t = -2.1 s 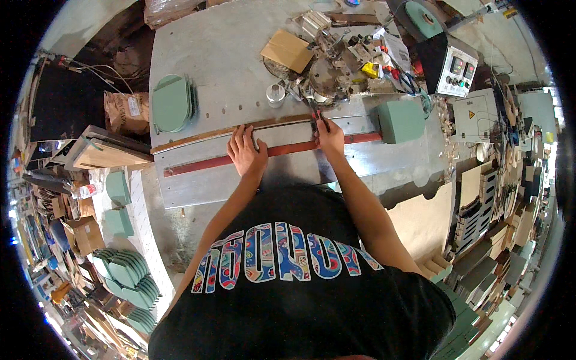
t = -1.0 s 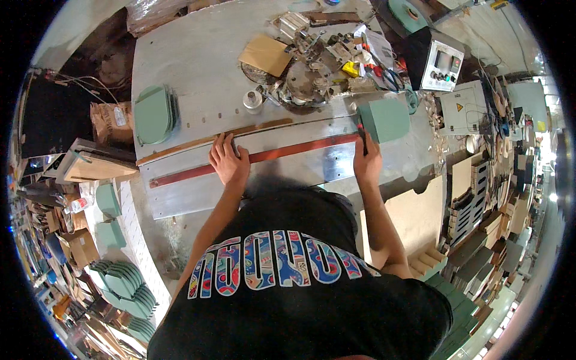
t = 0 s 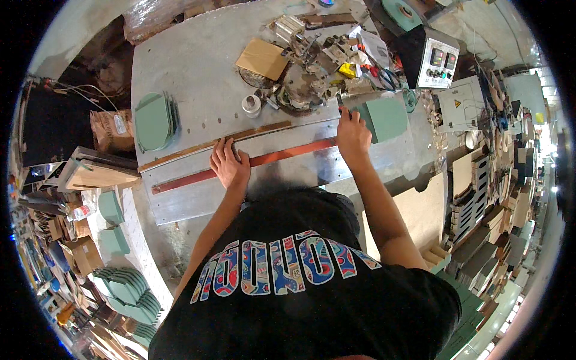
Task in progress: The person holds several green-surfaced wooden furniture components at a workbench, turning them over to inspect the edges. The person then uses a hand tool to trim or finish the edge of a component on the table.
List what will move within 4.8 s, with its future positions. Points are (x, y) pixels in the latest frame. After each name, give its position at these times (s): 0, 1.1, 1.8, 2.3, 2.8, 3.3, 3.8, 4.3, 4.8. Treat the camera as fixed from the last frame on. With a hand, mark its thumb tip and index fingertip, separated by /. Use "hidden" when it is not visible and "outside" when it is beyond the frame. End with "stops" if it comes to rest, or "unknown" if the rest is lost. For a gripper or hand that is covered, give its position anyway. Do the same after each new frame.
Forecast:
red and black utility knife: (341, 105) (327, 153) (304, 128) (297, 119) (302, 127) (393, 99) outside (268, 2) outside
left hand: (240, 152)/(230, 139) (239, 152)/(229, 139) (241, 153)/(231, 139) (241, 154)/(231, 140) (241, 153)/(233, 142) (223, 145)/(218, 135) (219, 118)/(205, 105) stops
right hand: (344, 121)/(346, 110) (330, 153)/(325, 154) (303, 124)/(300, 131) (295, 125)/(297, 124) (306, 133)/(303, 135) (394, 99)/(388, 100) outside (275, 5)/(277, 6) outside

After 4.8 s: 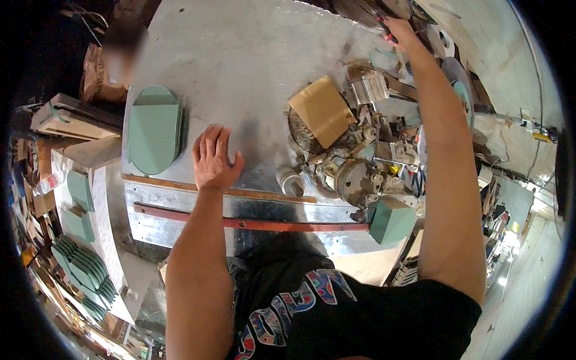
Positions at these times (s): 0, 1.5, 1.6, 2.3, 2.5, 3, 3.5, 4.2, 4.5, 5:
red and black utility knife: (387, 30) (433, 78) (437, 83) (313, 239) (295, 244) (304, 229) (304, 231) (306, 227) (303, 231) (255, 199)
small pale triangular scrap: hidden hidden hidden hidden hidden hidden (308, 138) (237, 82) (241, 87) (242, 87)
left hand: (236, 153)/(227, 129) (234, 151)/(227, 127) (233, 151)/(227, 127) (234, 148)/(227, 128) (243, 135)/(237, 126) (316, 157)/(310, 141) (307, 142)/(299, 132) (231, 85)/(227, 83) (229, 95)/(228, 85) (256, 203)/(263, 196)
right hand: (381, 19)/(378, 23) (422, 42)/(426, 58) (427, 46)/(430, 59) (315, 256)/(312, 246) (295, 257)/(295, 244) (301, 239)/(303, 229) (302, 239)/(304, 228) (304, 239)/(305, 227) (301, 240)/(303, 229) (260, 228)/(262, 216)

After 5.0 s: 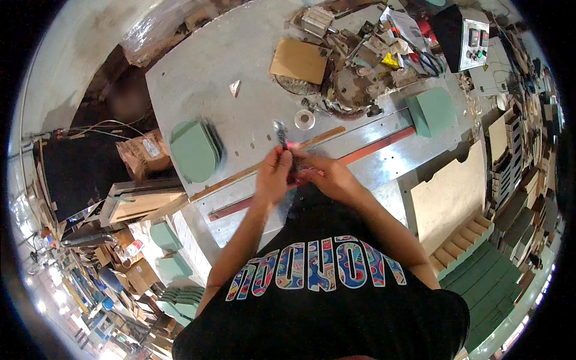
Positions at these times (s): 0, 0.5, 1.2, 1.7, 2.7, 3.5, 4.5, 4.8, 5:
red and black utility knife: (287, 151) (286, 89) hidden hidden (319, 93) (318, 93) (257, 14) (191, 9) (182, 30)
left hand: (288, 153)/(294, 147) (280, 94)/(274, 91) (310, 80)/(305, 80) (310, 76)/(308, 77) (311, 87)/(307, 83) (312, 86)/(307, 81) (256, 19)/(254, 11) (184, 17)/(186, 14) (175, 39)/(175, 36)
right hand: (305, 172)/(304, 164) (359, 160)/(359, 142) (361, 164)/(360, 146) (362, 164)/(361, 147) stops

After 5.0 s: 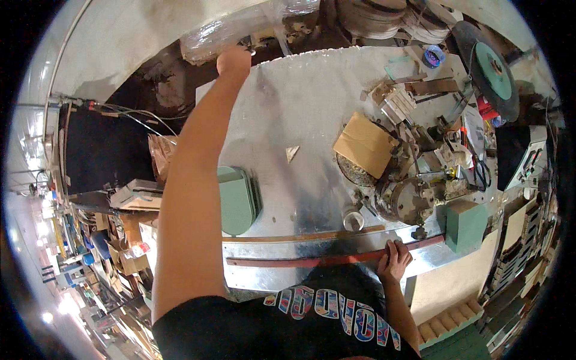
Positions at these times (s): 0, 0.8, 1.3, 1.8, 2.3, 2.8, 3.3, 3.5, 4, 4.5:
red and black utility knife: (249, 53) (236, 72) (240, 79) (296, 107) (367, 178) (371, 182) (374, 185) stops
left hand: (240, 61)/(240, 56) (232, 78)/(230, 78) (240, 71)/(242, 76) (291, 113)/(298, 108) (354, 171)/(361, 172) (359, 171)/(360, 172) (362, 172)/(364, 172) (358, 174)/(359, 176) (362, 181)/(365, 182) (365, 181)/(368, 186)

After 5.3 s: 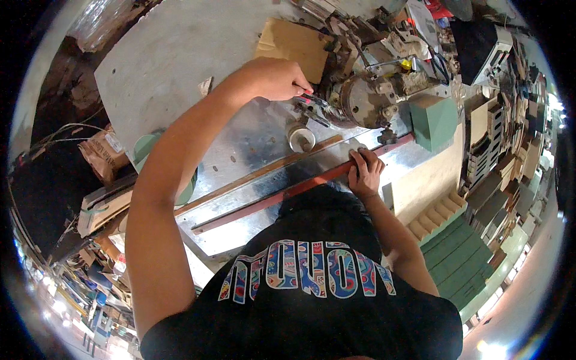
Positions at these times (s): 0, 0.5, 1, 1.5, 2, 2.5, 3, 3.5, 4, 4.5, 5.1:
red and black utility knife: (309, 95) (257, 50) (125, 26) (129, 39) (109, 64) (105, 71) (104, 80) (255, 79) (307, 89) (305, 87) (303, 95)
left hand: (300, 91)/(310, 90) (244, 57)/(257, 40) (121, 36)/(119, 34) (119, 55)/(120, 50) (110, 59)/(111, 63) (101, 63)/(104, 57) (103, 67)/(107, 69) (247, 90)/(253, 75) (286, 87)/(290, 87) (285, 80)/(285, 81) (287, 90)/(293, 91)

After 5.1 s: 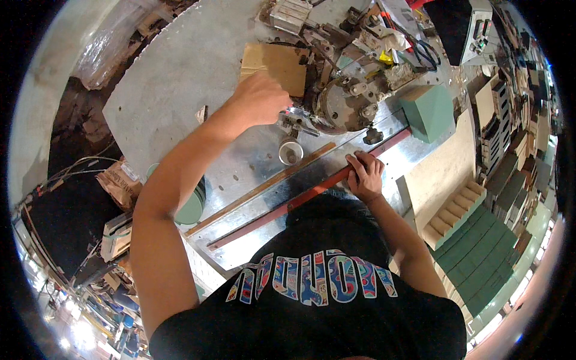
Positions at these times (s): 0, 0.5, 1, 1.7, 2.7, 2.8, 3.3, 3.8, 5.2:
red and black utility knife: (291, 109) (263, 85) (108, 78) (107, 98) (296, 103) (297, 103) (302, 110) stops
left hand: (275, 107)/(282, 107) (252, 86)/(260, 83) (109, 90)/(107, 84) (113, 105)/(117, 93) (281, 110)/(283, 101) (282, 110)/(284, 101) (286, 114)/(292, 104) (289, 115)/(294, 102) (288, 118)/(296, 103)

